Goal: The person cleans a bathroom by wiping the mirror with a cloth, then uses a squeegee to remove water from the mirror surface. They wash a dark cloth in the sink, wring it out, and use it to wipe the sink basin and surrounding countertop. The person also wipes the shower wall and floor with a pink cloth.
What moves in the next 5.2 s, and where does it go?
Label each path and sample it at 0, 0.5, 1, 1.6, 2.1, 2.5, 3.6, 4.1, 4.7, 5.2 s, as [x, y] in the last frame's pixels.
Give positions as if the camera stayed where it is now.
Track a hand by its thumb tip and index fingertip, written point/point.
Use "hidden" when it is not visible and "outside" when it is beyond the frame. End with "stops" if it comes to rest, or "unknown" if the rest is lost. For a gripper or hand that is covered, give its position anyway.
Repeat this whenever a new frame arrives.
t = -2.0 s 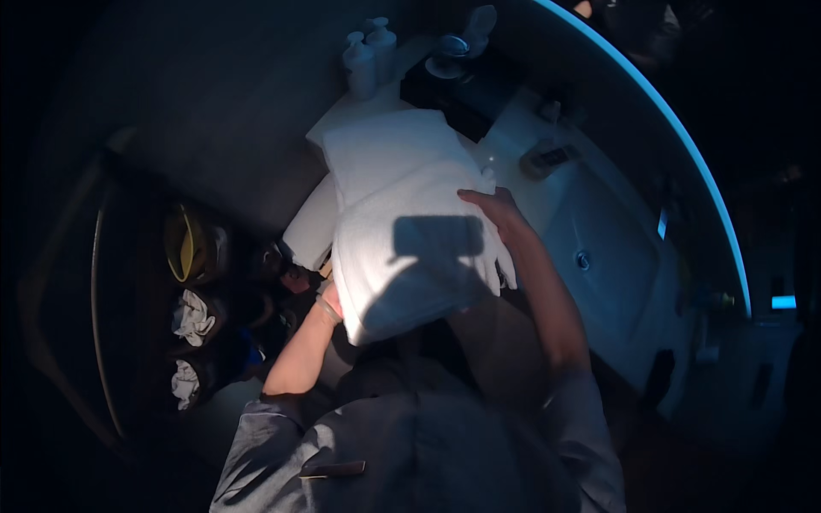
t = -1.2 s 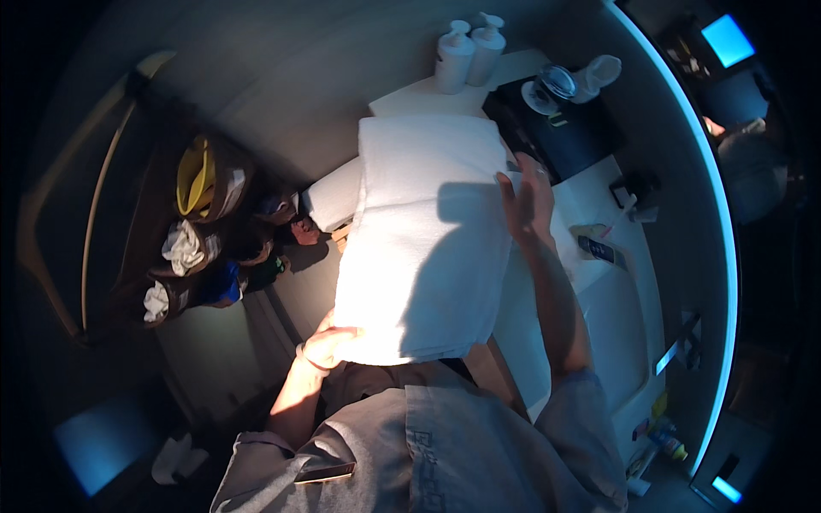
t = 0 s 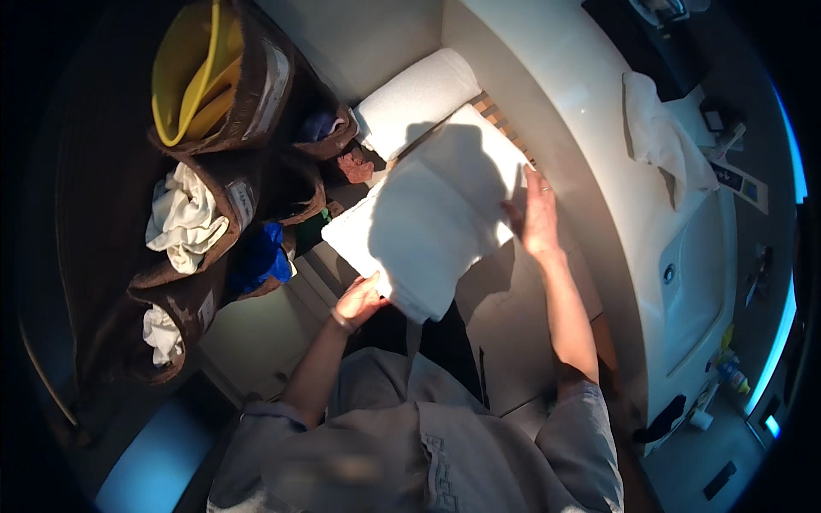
large white bath towel: [430, 212] [441, 197] [427, 220] [450, 206] [452, 198] [460, 191] [452, 194] [452, 195] [451, 204] [451, 205]
left hand: [373, 270]/[393, 266] [393, 259]/[396, 250] [391, 284]/[399, 282] [390, 232]/[396, 219] [401, 199]/[398, 201] [423, 241]/[445, 203] [413, 231]/[448, 194] [430, 174]/[448, 141] [409, 246]/[449, 201] [428, 228]/[443, 209]
right hand: [505, 202]/[527, 165] [410, 277]/[425, 230] [468, 169]/[479, 135] [441, 266]/[439, 259] [428, 253]/[440, 221] [437, 237]/[443, 214] [440, 238]/[436, 215] [442, 245]/[452, 207] [444, 231]/[440, 206] [430, 256]/[449, 215]

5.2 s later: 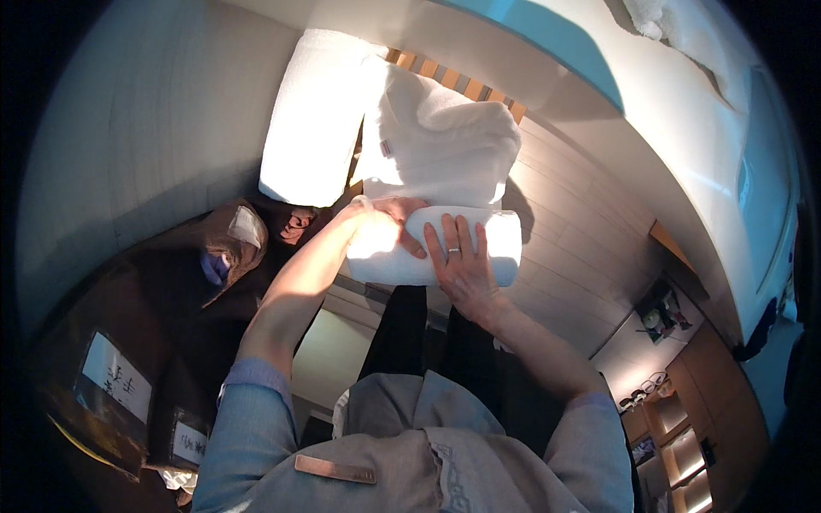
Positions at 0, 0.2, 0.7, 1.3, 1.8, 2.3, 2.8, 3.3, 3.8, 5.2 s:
large white bath towel: [434, 205] [431, 205] [437, 204] [434, 204] [442, 180] [415, 163] [381, 137] [394, 143] [377, 158] [377, 158]
left hand: [418, 251]/[429, 211] [406, 175]/[409, 149] [412, 255]/[429, 180] [424, 207]/[416, 166] [420, 224]/[411, 151] [380, 177]/[388, 167] [370, 211]/[351, 195] [384, 198]/[348, 195] [423, 212]/[361, 173] [415, 204]/[348, 142]
right hand: [438, 277]/[432, 228] [436, 268]/[433, 218] [441, 209]/[439, 153] [452, 248]/[439, 187] [481, 198]/[543, 171] [422, 192]/[462, 149] [371, 139]/[447, 104] [391, 150]/[450, 110] [669, 112]/[692, 67] [567, 87]/outside

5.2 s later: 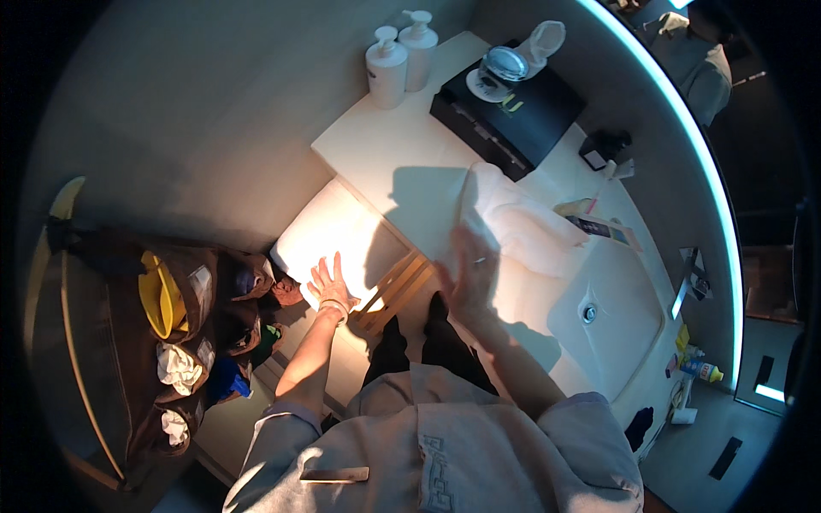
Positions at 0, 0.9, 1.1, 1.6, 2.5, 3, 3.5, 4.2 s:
small white washcloth: [520, 224] [438, 292] [456, 287] [462, 273] [424, 293] [465, 242] [449, 242] [478, 316]
left hand: [357, 304]/[335, 253] [421, 249]/[450, 231] [457, 277]/[456, 251] [462, 296]/[473, 306] [401, 228]/[397, 225] [356, 217]/[357, 210] [381, 277]/[379, 251] [424, 338]/[438, 312]
right hand: [438, 267]/[460, 229] [508, 339]/[491, 345] [501, 326]/[493, 303] [511, 279]/[506, 264] [527, 353]/[528, 335] [529, 350]/[530, 339] [496, 228]/[491, 222] [580, 322]/[574, 316]

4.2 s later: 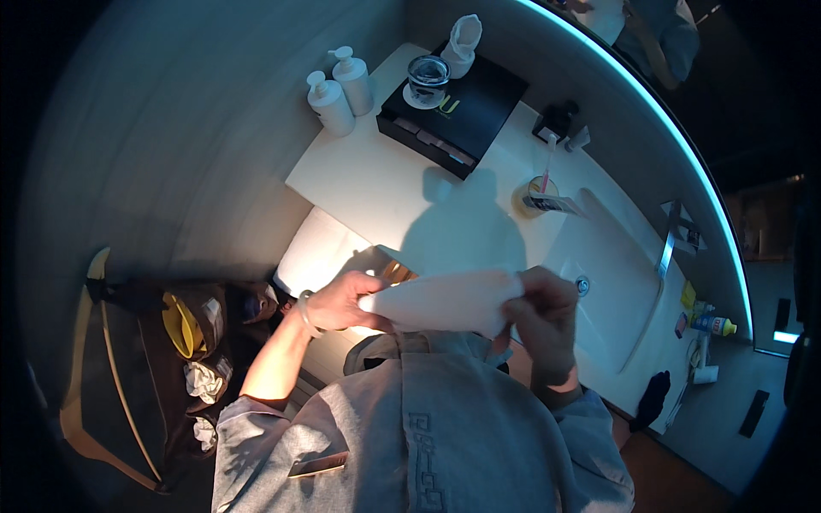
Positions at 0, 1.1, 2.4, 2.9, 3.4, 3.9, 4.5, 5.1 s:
small white washcloth: [443, 304] [386, 241] [394, 214] [409, 209] [410, 204] [414, 208] [391, 213] [384, 203]
left hand: [391, 329]/[400, 304] [328, 255]/[326, 253] [323, 184]/[323, 186] [412, 222]/[417, 202] [404, 219]/[402, 197] [391, 242]/[387, 235] [387, 248]/[394, 257] [378, 226]/[375, 215]
right hand: [504, 295]/[497, 291] [429, 175]/[430, 168] [467, 233]/[469, 231] [473, 228]/[474, 225] [467, 237]/[468, 223] [445, 139]/[425, 121] [434, 238]/[427, 226] [392, 225]/[388, 202]

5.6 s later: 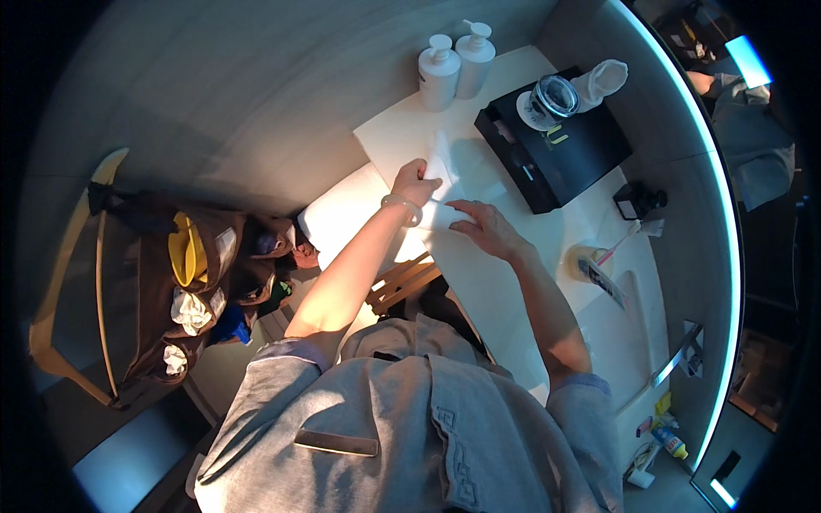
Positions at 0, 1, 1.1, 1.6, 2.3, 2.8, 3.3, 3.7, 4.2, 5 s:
small white washcloth: [439, 199] [381, 243] [381, 252] [386, 335] [392, 350] [440, 282] [631, 130] stops
left hand: [440, 182]/[430, 172] [401, 282]/[384, 232] [403, 290]/[387, 237] [399, 371]/[407, 304] [393, 320]/[397, 315] [451, 307]/[443, 251] [226, 120]/[149, 134] [247, 122]/[165, 114] [285, 153]/[221, 134] [511, 489]/[539, 487]
right hand: [457, 227]/[451, 206] [418, 286]/[418, 299] [420, 285]/[411, 302] [415, 346]/[414, 337] [409, 371]/[405, 364] [421, 308]/[432, 277] [608, 134]/[631, 134] [594, 135]/[639, 151] [499, 415]/[512, 405] outside

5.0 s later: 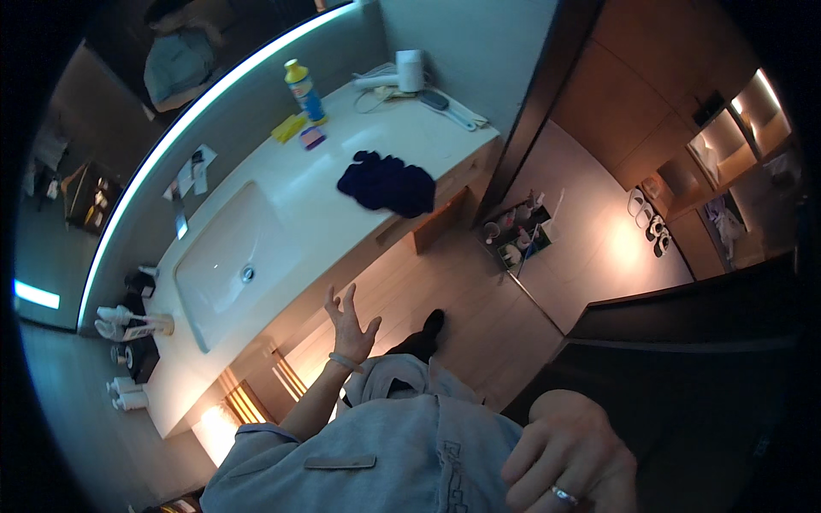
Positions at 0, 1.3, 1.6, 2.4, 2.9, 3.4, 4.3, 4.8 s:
left hand: [378, 320]/[353, 285] [513, 102]/[501, 83] [494, 112]/[488, 100] outside outside outside outside outside
right hand: outside [716, 116]/[711, 114] [675, 55]/[672, 55] outside outside outside outside outside

